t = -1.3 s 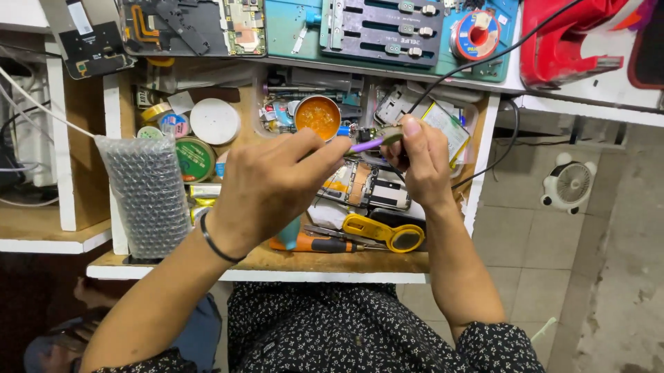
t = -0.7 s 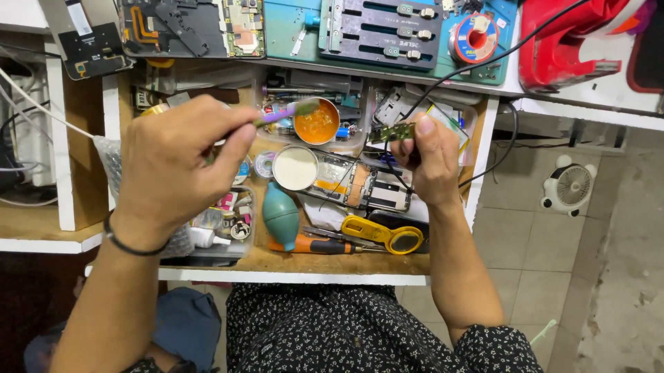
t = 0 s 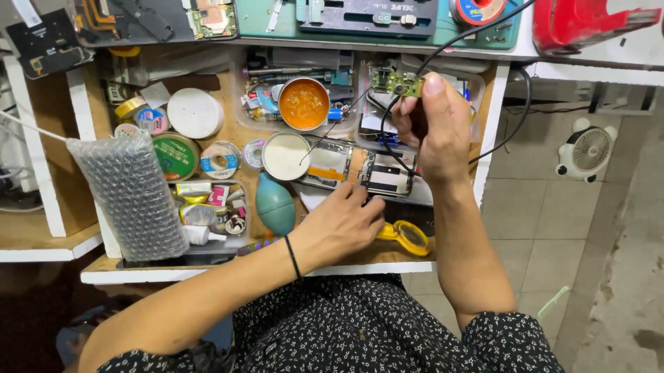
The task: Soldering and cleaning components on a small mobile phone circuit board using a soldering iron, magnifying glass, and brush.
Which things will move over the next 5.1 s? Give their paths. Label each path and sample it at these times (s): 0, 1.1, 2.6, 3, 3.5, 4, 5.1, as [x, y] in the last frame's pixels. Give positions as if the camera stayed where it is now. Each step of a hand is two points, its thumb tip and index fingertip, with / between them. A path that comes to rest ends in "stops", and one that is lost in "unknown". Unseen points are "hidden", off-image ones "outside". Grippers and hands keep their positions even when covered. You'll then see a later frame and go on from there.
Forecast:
small green circuit board: [399, 85] [385, 79] [386, 82] [387, 83] [395, 89] [398, 95] [399, 96]
yellow folding magnifying glass: [394, 233] [356, 117] [358, 122] [358, 122] [363, 135] [365, 143] [368, 148]
left hand: [371, 219]/[374, 218] [331, 142]/[329, 116] [332, 144]/[330, 121] [332, 144]/[328, 121] [336, 153]/[334, 129] [335, 157]/[334, 130] [337, 160]/[333, 131]
right hand: [435, 80]/[406, 110] [414, 78]/[410, 110] [409, 81]/[407, 112] [410, 79]/[411, 112] [417, 80]/[412, 116] [420, 82]/[418, 121] [422, 85]/[411, 124]

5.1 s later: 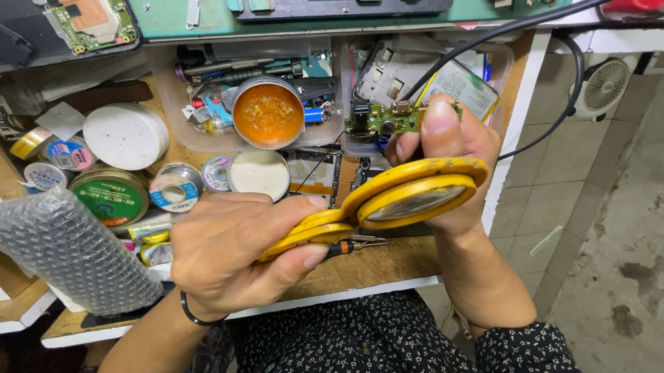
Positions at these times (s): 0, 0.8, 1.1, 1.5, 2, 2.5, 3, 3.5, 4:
small green circuit board: [403, 118] [402, 119] [402, 119] [403, 120] [405, 127] [407, 131] [407, 132] [408, 132] [406, 105]
yellow folding magnifying glass: [363, 209] [364, 210] [364, 211] [362, 208] [366, 214] [367, 216] [367, 215] [367, 218] [335, 258]
left hand: [321, 245]/[312, 199] [319, 245]/[314, 200] [320, 245]/[311, 201] [317, 247]/[311, 200] [320, 252]/[312, 205] [320, 252]/[311, 205] [318, 253]/[313, 205] [318, 255]/[314, 207] [329, 264]/[309, 253]
right hand: [438, 108]/[421, 155] [436, 106]/[423, 158] [435, 108]/[418, 157] [439, 106]/[426, 158] [439, 114]/[432, 166] [436, 123]/[426, 176] [438, 123]/[423, 175] [439, 124]/[423, 175] [444, 103]/[414, 134]

